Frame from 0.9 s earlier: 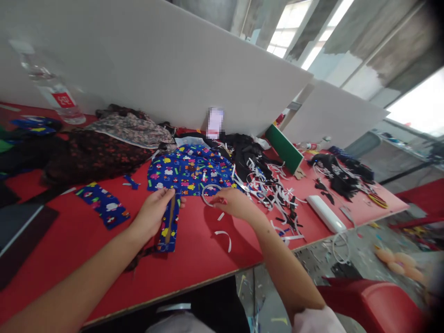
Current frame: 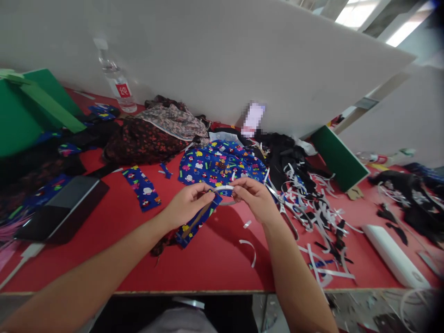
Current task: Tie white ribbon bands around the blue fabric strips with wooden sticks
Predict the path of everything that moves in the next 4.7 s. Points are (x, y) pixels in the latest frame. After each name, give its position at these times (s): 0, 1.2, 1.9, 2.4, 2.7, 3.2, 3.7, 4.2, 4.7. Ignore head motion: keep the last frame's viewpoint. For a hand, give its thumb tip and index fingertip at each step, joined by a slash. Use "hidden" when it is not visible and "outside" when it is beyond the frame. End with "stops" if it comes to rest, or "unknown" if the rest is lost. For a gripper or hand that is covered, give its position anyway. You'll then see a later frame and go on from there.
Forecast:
blue patterned fabric strip with wooden stick: (198, 220) (209, 197) (210, 195) (208, 206) (208, 208) (197, 224) (200, 228) (198, 234) (203, 226)
thin roll of white ribbon tape: (226, 195) (219, 215) (219, 218) (228, 208) (227, 212) (223, 209) (224, 214) (223, 213) (226, 195)
left hand: (217, 194)/(215, 198) (211, 195)/(216, 204) (208, 191)/(213, 203) (207, 189)/(209, 204) (208, 191)/(209, 204) (219, 200)/(215, 203) (215, 202)/(214, 205) (205, 205)/(206, 208) (202, 188)/(202, 188)
right hand: (235, 187)/(231, 186) (217, 195)/(216, 198) (219, 196)/(214, 195) (223, 197)/(226, 202) (221, 197)/(223, 199) (222, 204)/(221, 207) (220, 207)/(220, 207) (226, 209)/(223, 199) (227, 204)/(226, 205)

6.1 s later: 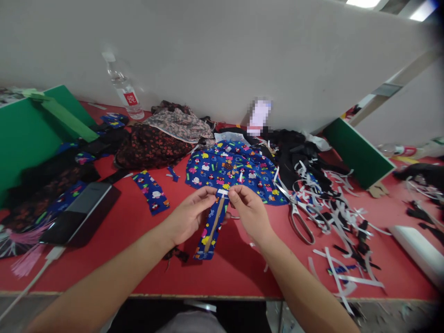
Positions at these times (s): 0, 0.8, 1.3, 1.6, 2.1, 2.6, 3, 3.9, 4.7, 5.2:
blue patterned fabric strip with wooden stick: (214, 225) (201, 229) (211, 206) (210, 206) (201, 229) (201, 228) (202, 231) (213, 207) (208, 226) (203, 216)
left hand: (218, 195)/(219, 196) (224, 204)/(225, 197) (224, 205)/(227, 199) (223, 207)/(227, 201) (225, 206)/(228, 199) (224, 202)/(226, 196) (225, 206)/(226, 199) (224, 207)/(226, 199) (221, 199)/(223, 198) (206, 182)/(213, 188)
right hand: (230, 191)/(229, 198) (232, 198)/(229, 203) (231, 198)/(228, 201) (231, 199)/(228, 202) (233, 198)/(229, 203) (231, 198)/(228, 202) (231, 201)/(229, 203) (232, 203)/(231, 206) (236, 201)/(236, 203) (237, 196)/(234, 201)

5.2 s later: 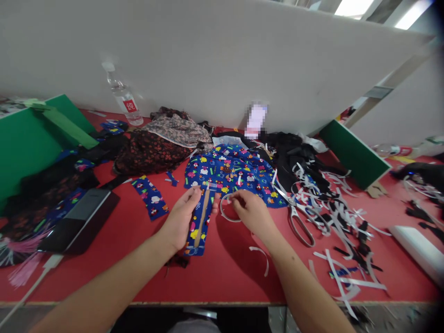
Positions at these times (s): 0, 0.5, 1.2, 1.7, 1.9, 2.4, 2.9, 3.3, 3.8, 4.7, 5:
blue patterned fabric strip with wooden stick: (201, 220) (221, 206) (192, 212) (195, 216) (195, 215) (206, 208) (207, 210) (207, 211) (208, 212) (209, 205) (208, 203)
thin roll of white ribbon tape: (232, 207) (229, 208) (225, 209) (223, 215) (228, 216) (245, 256) (230, 241) (231, 240) (232, 238) (236, 225) (246, 226)
left hand: (204, 187)/(211, 192) (212, 197)/(216, 190) (208, 196)/(209, 191) (218, 217)/(214, 216) (214, 206)/(214, 205) (210, 198)/(212, 190) (220, 211)/(224, 201) (218, 212)/(224, 202) (219, 214)/(225, 203) (210, 198)/(211, 191) (205, 194)/(205, 188)
right hand: (235, 199)/(233, 205) (224, 201)/(224, 209) (229, 212)/(229, 214) (233, 202)/(230, 206) (233, 202)/(233, 203) (232, 217)/(235, 224) (220, 207)/(221, 214) (218, 205)/(219, 213) (218, 206)/(221, 216) (232, 209)/(236, 217) (241, 215)/(243, 219)

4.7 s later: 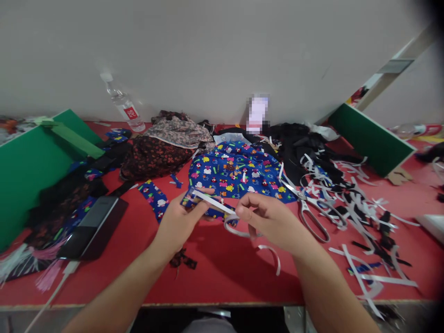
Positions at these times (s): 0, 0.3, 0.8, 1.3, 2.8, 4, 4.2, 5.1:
blue patterned fabric strip with wooden stick: (212, 205) (210, 204) (205, 198) (204, 197) (213, 203) (215, 222) (221, 227) (222, 222)
thin roll of white ribbon tape: (241, 225) (251, 225) (248, 232) (258, 220) (257, 207) (258, 220) (255, 222) (243, 215)
left hand: (212, 199)/(213, 192) (206, 195)/(207, 188) (202, 193)/(202, 186) (199, 192)/(199, 185) (205, 197)/(207, 190) (208, 214)/(208, 217) (216, 217)/(215, 220) (228, 213)/(232, 216)
right hand: (235, 209)/(240, 217) (245, 214)/(247, 218) (241, 212)/(244, 217) (250, 207)/(254, 214) (254, 208)/(245, 206) (246, 220)/(237, 223) (242, 223)/(233, 226) (235, 216)/(231, 214)

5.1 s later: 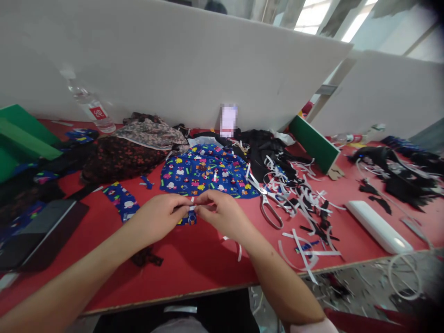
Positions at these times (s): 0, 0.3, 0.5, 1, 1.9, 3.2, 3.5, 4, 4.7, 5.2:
blue patterned fabric strip with wooden stick: (187, 215) (183, 218) (182, 222) (181, 220) (163, 214) (175, 218) (177, 221) (179, 231) stops
thin roll of white ribbon tape: (207, 207) (202, 212) (201, 210) (198, 202) (200, 198) (205, 200) (205, 202) (204, 210) (204, 214) (204, 217)
left hand: (192, 206)/(197, 210) (183, 209)/(188, 214) (187, 210)/(190, 216) (184, 210)/(187, 214) (168, 180)/(166, 184) (171, 186)/(175, 187) (176, 188)/(181, 191) (188, 197)/(194, 199) (190, 199)/(195, 203) (191, 200)/(196, 204)
right hand: (199, 209)/(196, 207) (198, 208)/(201, 211) (196, 209)/(203, 213) (199, 206)/(204, 211) (199, 204)/(201, 208) (205, 190)/(209, 190) (205, 191)/(207, 192) (200, 196)/(203, 200) (197, 198)/(199, 202) (197, 198)/(199, 204)

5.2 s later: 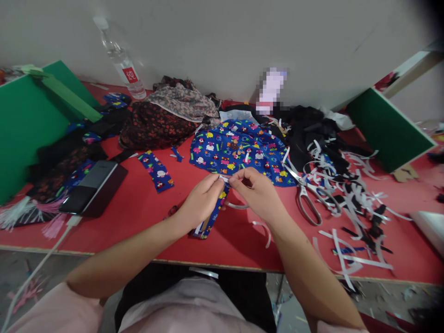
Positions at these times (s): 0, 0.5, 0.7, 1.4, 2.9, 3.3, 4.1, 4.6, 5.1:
blue patterned fabric strip with wooden stick: (213, 211) (205, 207) (205, 209) (197, 218) (200, 215) (200, 216) (217, 197) (219, 201) (207, 207)
thin roll of white ribbon tape: (237, 199) (248, 195) (242, 195) (235, 206) (245, 198) (249, 193) (247, 192) (246, 192) (244, 193)
left hand: (225, 180)/(229, 185) (226, 184)/(226, 193) (225, 188)/(225, 197) (219, 200)/(224, 202) (219, 202)/(217, 211) (220, 203)/(218, 209) (227, 199)/(224, 206) (226, 197)/(227, 201) (222, 189)/(223, 194)
right hand: (231, 179)/(232, 184) (245, 184)/(245, 187) (239, 191)/(238, 196) (229, 195)/(225, 198) (240, 195)/(241, 200) (241, 191)/(241, 194) (240, 188)/(240, 191) (237, 190)/(238, 193) (236, 189)/(237, 195)

